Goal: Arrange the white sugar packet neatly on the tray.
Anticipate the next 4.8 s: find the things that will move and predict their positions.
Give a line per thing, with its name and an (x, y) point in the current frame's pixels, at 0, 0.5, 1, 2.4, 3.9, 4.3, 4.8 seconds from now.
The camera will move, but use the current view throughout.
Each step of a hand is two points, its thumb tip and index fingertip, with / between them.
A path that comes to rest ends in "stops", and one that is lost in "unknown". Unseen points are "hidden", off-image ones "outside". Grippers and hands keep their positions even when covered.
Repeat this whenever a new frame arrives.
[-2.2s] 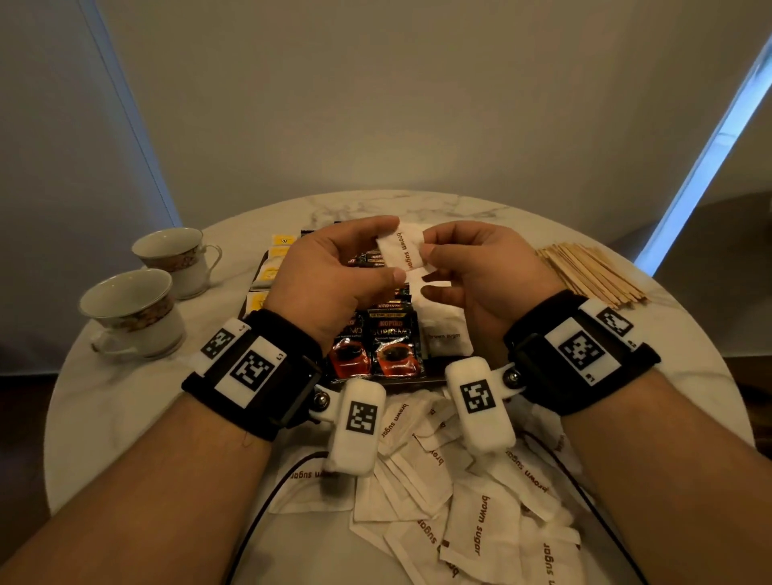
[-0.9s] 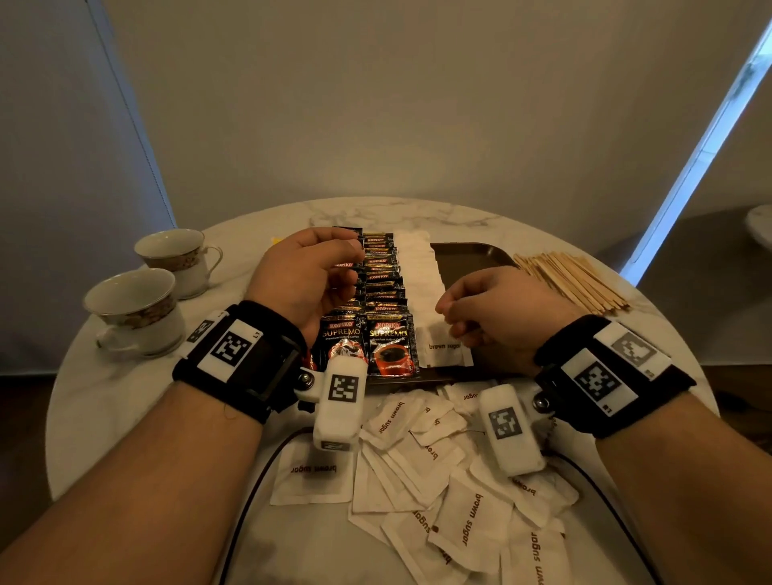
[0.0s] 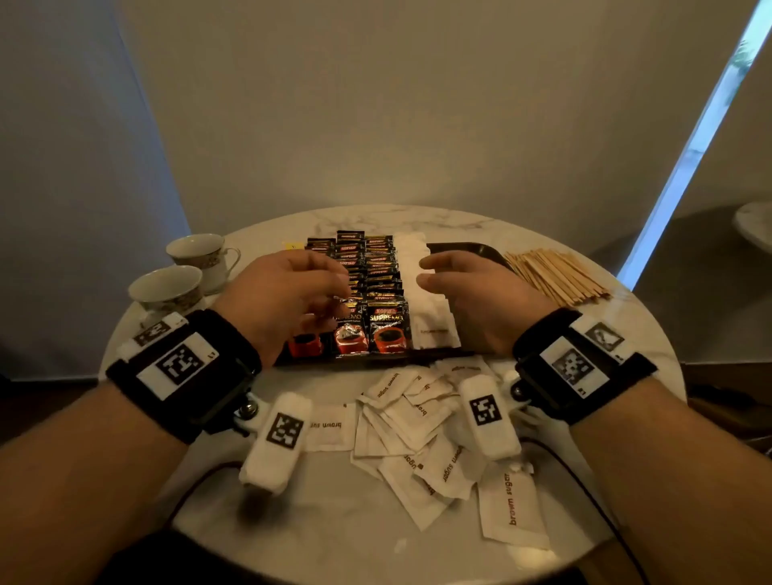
bunch of white sugar packets: (396, 416) (355, 423) (367, 323) (364, 262) (344, 251) stops
white sugar packet: hidden hidden hidden (413, 252) (435, 337) stops
left hand: (345, 285)/(347, 277) (335, 445)/(341, 404) (299, 324)/(322, 315) (371, 254)/(371, 245) (361, 241)/(348, 234) (363, 244)/(351, 235) (361, 249)/(351, 238)
right hand: (414, 278)/(417, 263) (397, 470)/(364, 398) (378, 335)/(368, 311) (413, 248)/(414, 242) (435, 320)/(427, 324) (427, 298)/(415, 302) (454, 241)/(454, 247)

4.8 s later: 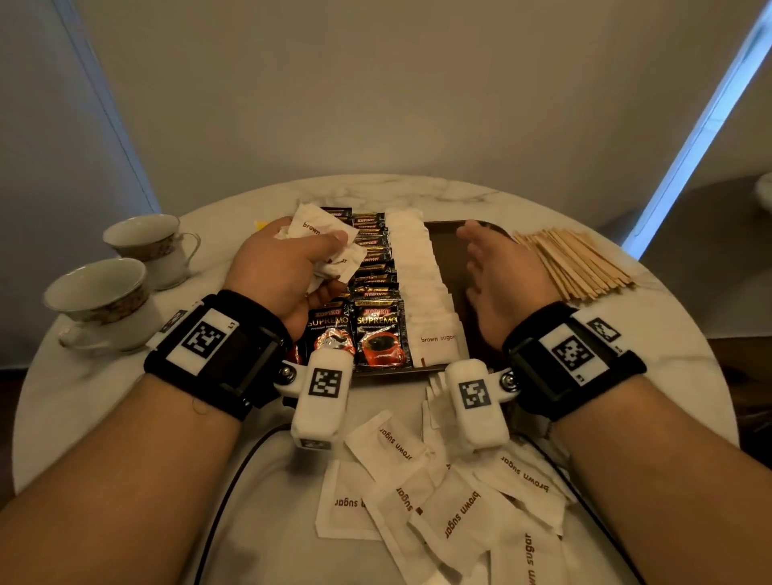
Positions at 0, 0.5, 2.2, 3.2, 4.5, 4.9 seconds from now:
bunch of white sugar packets: (324, 244) (319, 241) (319, 209) (339, 226) (327, 208) (321, 207)
white sugar packet: hidden hidden hidden hidden (371, 204) (447, 221)
left hand: (346, 235)/(333, 222) (337, 232)/(320, 218) (329, 221)/(319, 203) (342, 239)/(342, 214) (354, 212)/(332, 193) (348, 217)/(331, 198)
right hand: (461, 224)/(459, 230) (450, 226)/(439, 241) (455, 224)/(458, 218) (448, 225)/(436, 227) (390, 206)/(391, 206) (468, 226)/(470, 222)

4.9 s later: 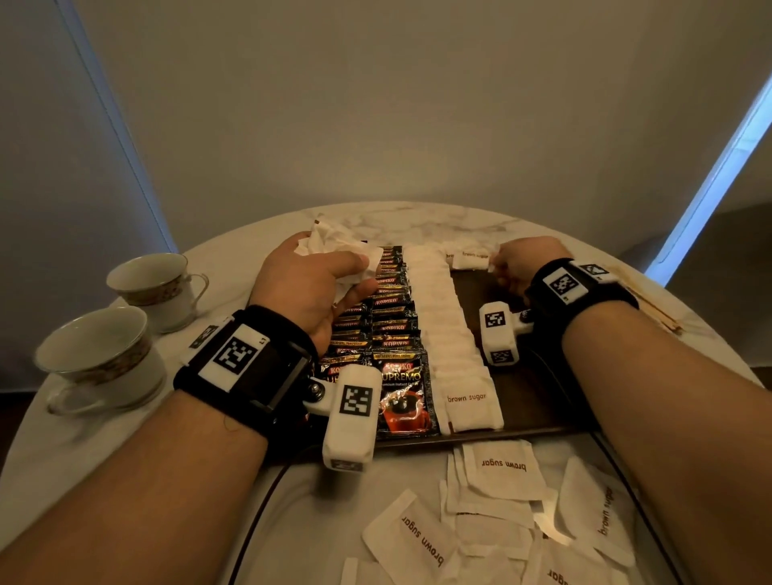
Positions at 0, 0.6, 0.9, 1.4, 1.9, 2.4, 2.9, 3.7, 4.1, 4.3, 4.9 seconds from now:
bunch of white sugar packets: (338, 250) (335, 251) (346, 255) (340, 244) (340, 242) (319, 239) (323, 243) (337, 253) (358, 263) (356, 276) (328, 248)
white sugar packet: hidden hidden hidden (377, 256) (399, 254) (442, 206) (464, 261) (459, 264) (458, 266) hidden hidden
white sugar packet: hidden hidden hidden hidden hidden hidden hidden hidden hidden (390, 257) (388, 240)
left hand: (366, 260)/(349, 240) (361, 260)/(345, 240) (357, 274)/(351, 249) (375, 250)/(357, 233) (382, 257)/(364, 232) (354, 244)/(343, 233) (354, 250)/(344, 241) (347, 272)/(352, 244) (356, 289)/(373, 248) (363, 300)/(390, 252) (382, 245)/(376, 253)
right hand: (492, 262)/(494, 257) (487, 259)/(484, 257) (473, 264)/(459, 266) (383, 255)/(381, 252) (374, 217)/(376, 224) (448, 220)/(452, 203) (481, 268)/(481, 261) (470, 255)/(467, 261) (425, 215)/(422, 231) (378, 254)/(379, 255) (373, 223)/(367, 213)

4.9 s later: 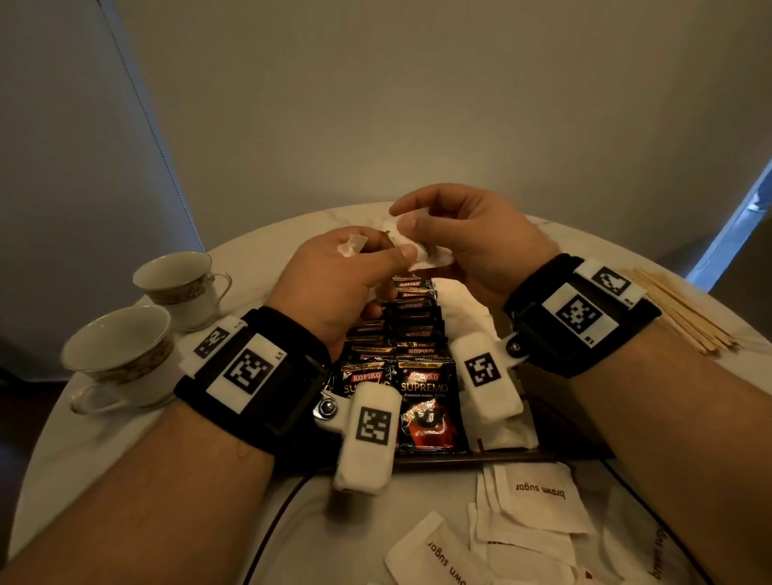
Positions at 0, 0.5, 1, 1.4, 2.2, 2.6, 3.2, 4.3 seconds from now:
bunch of white sugar packets: (353, 250) (340, 248) (350, 262) (355, 274) (357, 281) (355, 279) (356, 284) (343, 242)
white sugar packet: (416, 241) (399, 235) (397, 236) (486, 242) (498, 275) (490, 274) (498, 272) hidden
left hand: (411, 247)/(404, 256) (381, 235)/(381, 239) (374, 233)/(376, 237) (378, 237)/(380, 239) (379, 241)/(379, 240) (375, 238)/(375, 237) (368, 263)/(374, 242) (391, 243)/(384, 237)
right hand: (401, 224)/(395, 214) (397, 263)/(389, 248) (411, 228)/(410, 227) (502, 234)/(494, 230) (526, 259)/(512, 253) (499, 266)/(490, 270) (521, 211)/(504, 223) (421, 268)/(415, 257)

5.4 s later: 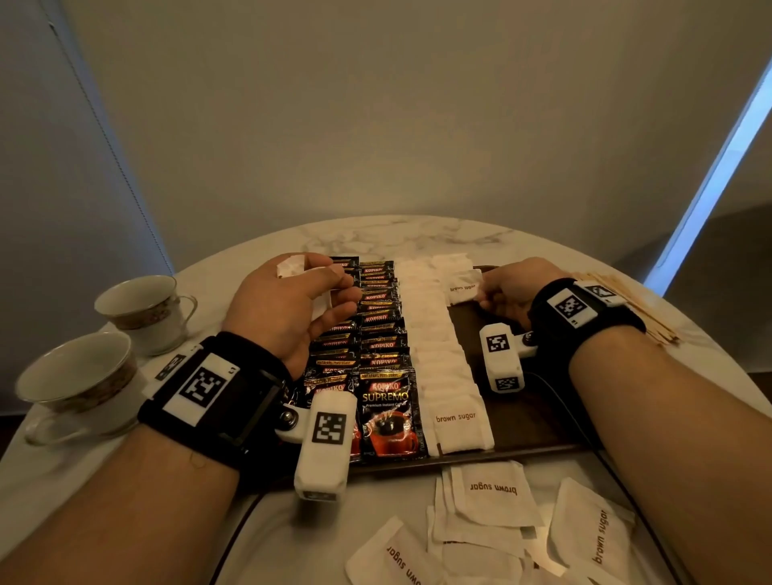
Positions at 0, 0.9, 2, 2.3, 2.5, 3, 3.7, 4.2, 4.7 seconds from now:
bunch of white sugar packets: (304, 280) (334, 281) hidden hidden hidden hidden hidden hidden hidden
white sugar packet: hidden (359, 285) (436, 253) (470, 285) (465, 289) (462, 296) hidden hidden (461, 301)
white sugar packet: hidden hidden (324, 304) (328, 310) (328, 310) (334, 294) (379, 270) (382, 261) (389, 255)
left hand: (337, 266)/(335, 260) (363, 296)/(349, 253) (337, 252)/(349, 261) (339, 272)/(342, 263) (335, 292)/(340, 269) (333, 314)/(337, 263) (365, 270)/(360, 275) (375, 281)/(373, 244) (367, 281)/(366, 257)
right hand: (485, 292)/(480, 290) (420, 247)/(420, 257) (450, 258)/(451, 253) (488, 290)/(487, 290) (485, 295)/(486, 297) (473, 282)/(474, 282) (377, 267)/(375, 268) (388, 231)/(393, 255) (409, 252)/(409, 251)

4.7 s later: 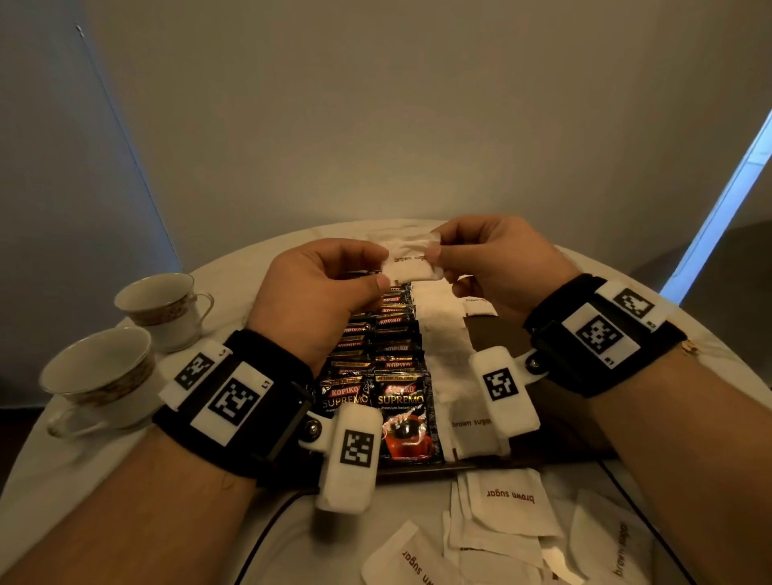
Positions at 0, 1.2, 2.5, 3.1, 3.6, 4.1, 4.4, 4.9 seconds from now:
white sugar packet: (409, 257) (478, 308) (516, 364) hidden hidden hidden hidden hidden
bunch of white sugar packets: (478, 537) (478, 537) (431, 574) (406, 442) (413, 322) (386, 297) (371, 297) (383, 299)
white sugar packet: hidden hidden hidden hidden hidden (424, 291) (437, 279) (438, 294)
left hand: (386, 283)/(385, 259) (365, 278)/(360, 254) outside/(418, 580) (302, 513)/(331, 477) (420, 321)/(427, 298) (416, 288)/(416, 273) (387, 292)/(391, 281) (425, 308)/(416, 276)
right hand: (427, 255)/(427, 254) (494, 294)/(490, 296) outside/(434, 515) (449, 487)/(407, 434) (415, 345)/(403, 292) (436, 275)/(430, 275) (457, 261)/(446, 265) (438, 266)/(446, 276)

